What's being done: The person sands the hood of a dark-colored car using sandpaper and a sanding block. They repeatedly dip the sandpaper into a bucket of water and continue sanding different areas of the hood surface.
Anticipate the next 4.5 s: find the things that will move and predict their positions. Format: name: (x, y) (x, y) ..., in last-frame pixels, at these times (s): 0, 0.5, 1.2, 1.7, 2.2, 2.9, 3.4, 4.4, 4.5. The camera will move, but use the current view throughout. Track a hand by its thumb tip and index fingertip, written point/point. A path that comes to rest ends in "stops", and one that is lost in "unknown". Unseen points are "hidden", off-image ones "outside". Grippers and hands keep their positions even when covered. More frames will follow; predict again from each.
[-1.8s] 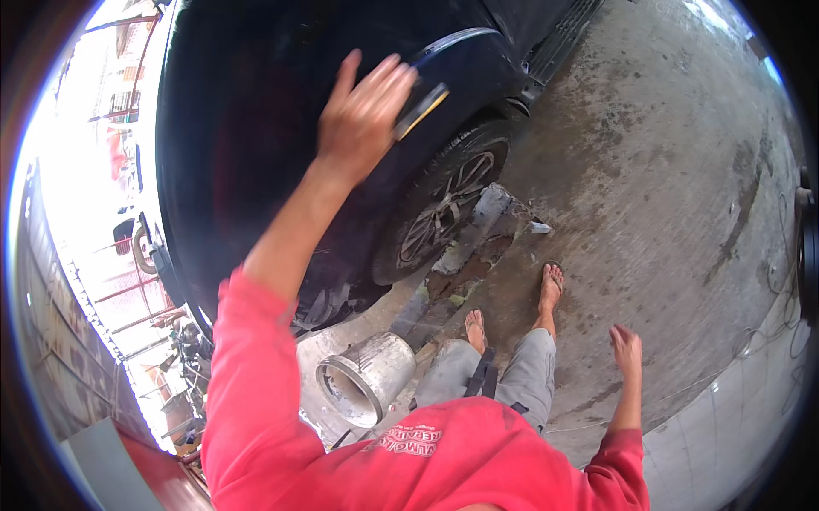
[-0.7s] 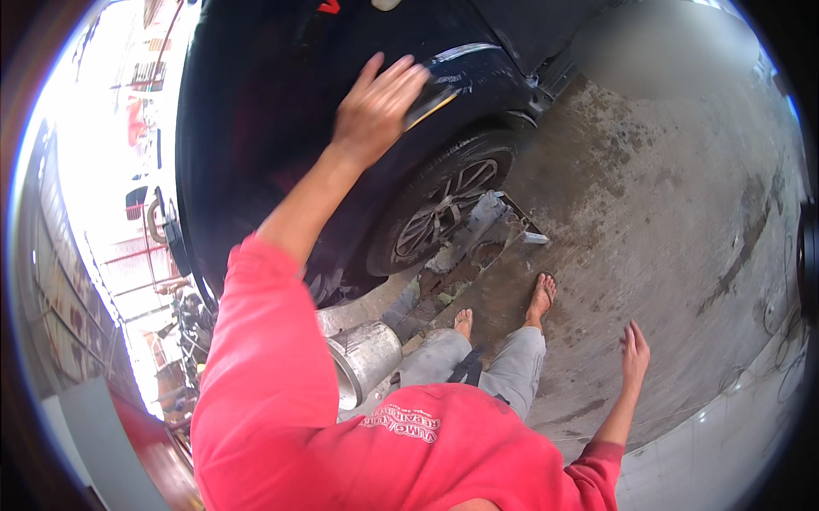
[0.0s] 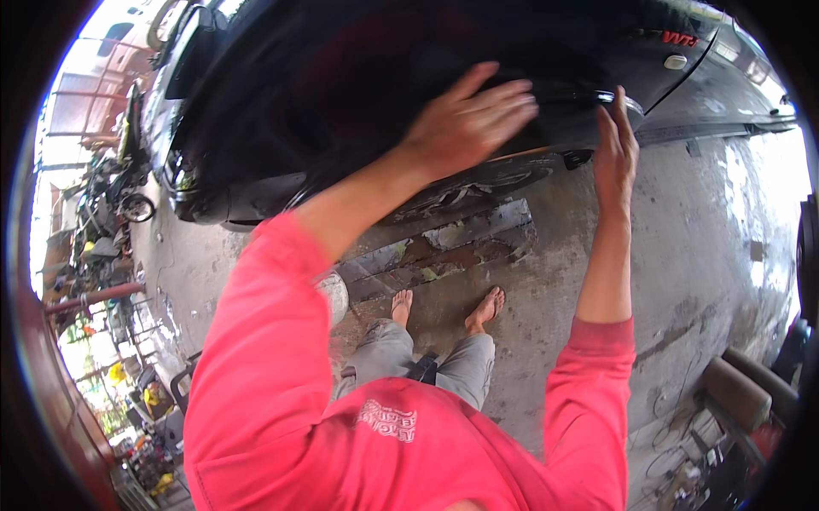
thin black sanding pad with yellow edge: (548, 136) (303, 204) (404, 126) (651, 117) (609, 105) (303, 210) (288, 209) (258, 207) (246, 255)
left hand: (487, 125)/(517, 111) (304, 207)/(302, 188) (416, 115)/(406, 119) (648, 108)/(643, 104) (600, 101)/(603, 100) (297, 210)/(288, 204) (315, 318)/(313, 311) (258, 211)/(248, 203) (242, 252)/(239, 244)
right hand: (600, 108)/(617, 90) (475, 182)/(521, 148) (533, 371)/(546, 358) (565, 350)/(578, 337) (569, 369)/(579, 363) (418, 117)/(480, 100) (312, 298)/(315, 264) (617, 86)/(638, 76) (616, 94)/(632, 84)

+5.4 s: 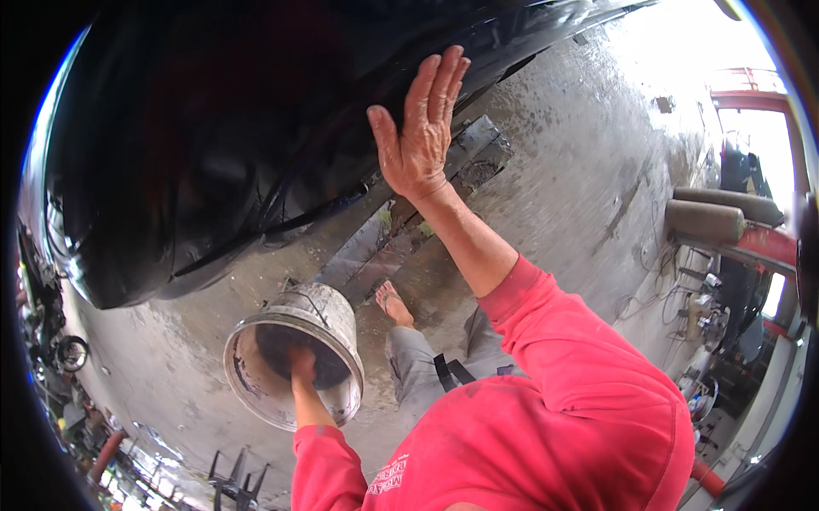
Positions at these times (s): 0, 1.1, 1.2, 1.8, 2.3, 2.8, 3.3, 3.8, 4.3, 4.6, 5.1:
thin black sanding pad with yellow edge: hidden (419, 254) (465, 225) (583, 214) (620, 205) (524, 135) (501, 67) (547, 54) (544, 46) (566, 50) (576, 37)
left hand: (308, 349)/(303, 346) (414, 254)/(395, 254) (457, 228)/(438, 226) (587, 223)/(560, 208) (619, 217)/(602, 206) (527, 91)/(513, 85) outside/(469, 51) outside/(501, 21) outside/(516, 10) outside/(525, 10) outside
right hand: (367, 112)/(432, 53) (475, 231)/(462, 246) (494, 216)/(486, 229) (596, 219)/(584, 211) (627, 208)/(620, 185) unknown

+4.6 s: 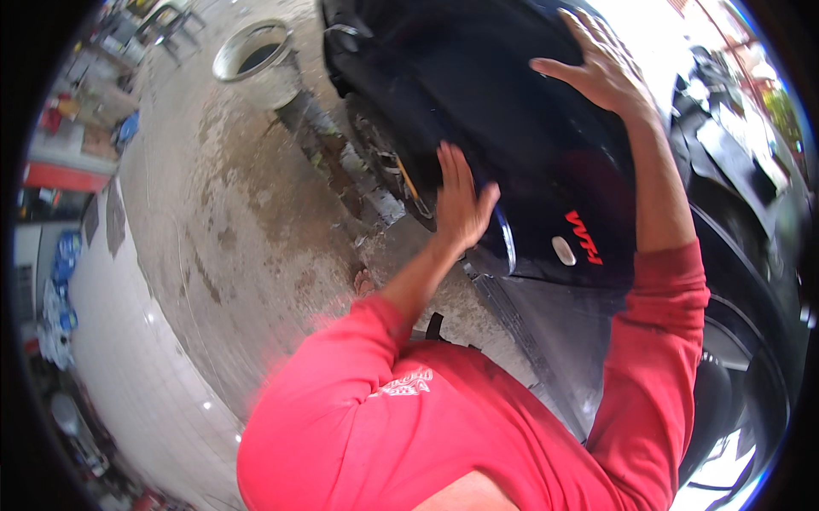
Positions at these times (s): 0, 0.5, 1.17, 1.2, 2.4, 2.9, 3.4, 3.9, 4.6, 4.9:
thin black sanding pad with yellow edge: (420, 170) (435, 178) (374, 106) (382, 111) (424, 161) (421, 173) (403, 162) (350, 83) (327, 47) (327, 38)
left hand: (488, 165)/(443, 129) (505, 187)/(461, 136) (447, 111)/(402, 95) (459, 123)/(412, 102) (488, 190)/(461, 144) (483, 186)/(452, 146) (450, 132)/(409, 122) (404, 78)/(378, 60) (366, 17)/(348, 27) (374, 25)/(353, 27)
right hand: (538, 65)/(571, 8) (535, 65)/(573, 13) (544, 69)/(570, 12) (544, 68)/(570, 11) (548, 66)/(575, 10) (551, 65)/(577, 12) (558, 68)/(580, 16) (562, 82)/(590, 22) (556, 85)/(592, 30) (576, 70)/(604, 41)

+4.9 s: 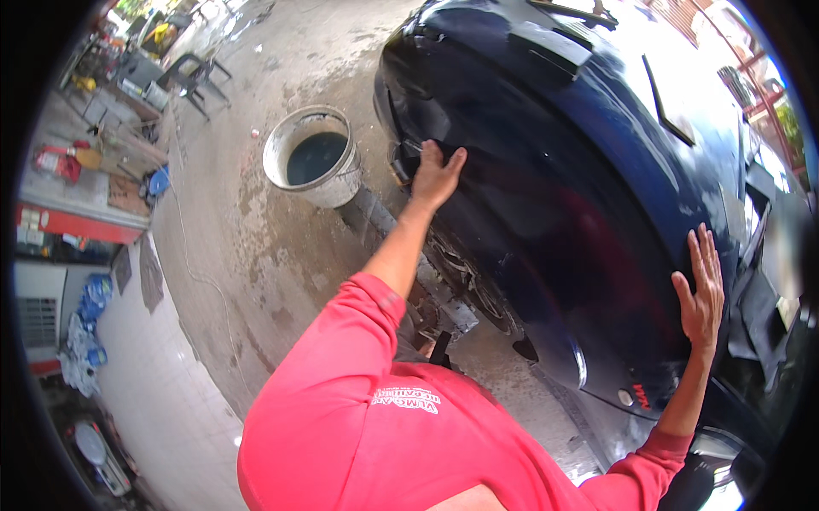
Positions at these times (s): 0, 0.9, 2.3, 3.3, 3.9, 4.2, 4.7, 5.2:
thick black sanding block: (550, 50) (550, 50) (550, 47) hidden (386, 51) (520, 31) (551, 46) (521, 26)
left hand: (468, 158)/(435, 145) (316, 181)/(317, 182) (558, 72)/(602, 39) (327, 175)/(319, 173) (378, 71)/(398, 48) (519, 66)/(547, 34) (519, 61)/(562, 51) (515, 52)/(556, 42)
right hand: (671, 277)/(696, 232) (510, 98)/(575, 90) unknown

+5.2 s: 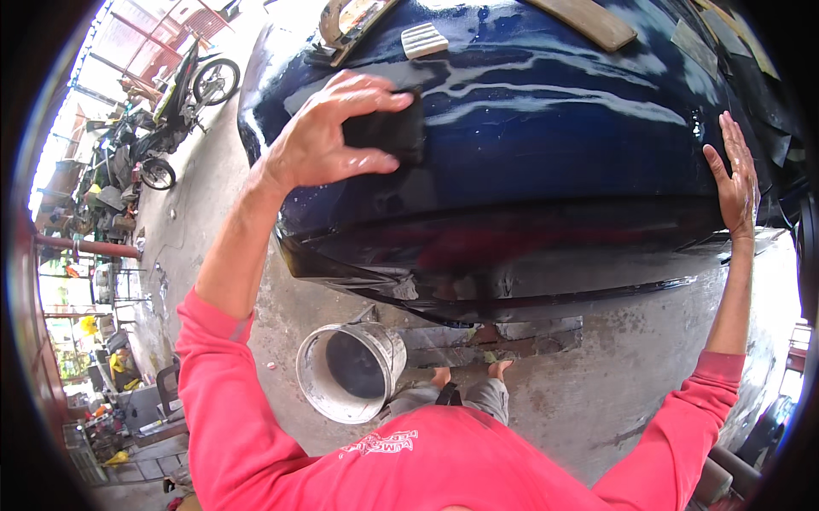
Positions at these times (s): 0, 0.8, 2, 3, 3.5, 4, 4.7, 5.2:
thick black sanding block: (380, 129) (423, 112) (432, 115) (482, 110) (466, 111) (415, 125) (404, 126) (411, 110)
left hand: (406, 156)/(427, 92) (414, 154)/(435, 91) (448, 150)/(485, 83) (467, 149)/(503, 84) (478, 148)/(513, 85) (450, 163)/(463, 91) (407, 160)/(422, 94) (397, 160)/(420, 95)

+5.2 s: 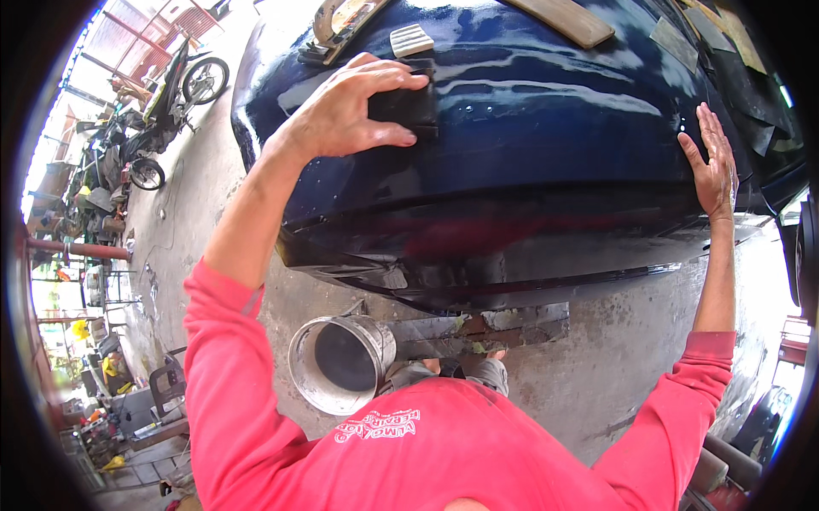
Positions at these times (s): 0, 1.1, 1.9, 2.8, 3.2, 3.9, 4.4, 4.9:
thick black sanding block: (398, 105) (526, 106) (517, 109) (325, 196) (258, 147) (347, 363) (341, 362) (336, 360)
left hand: (385, 151)/(407, 91) (538, 142)/(545, 80) (551, 120)/(532, 66) (343, 195)/(308, 162) (273, 148)/(252, 132) (335, 342)/(352, 343) (342, 372)/(316, 372) (354, 372)/(330, 362)

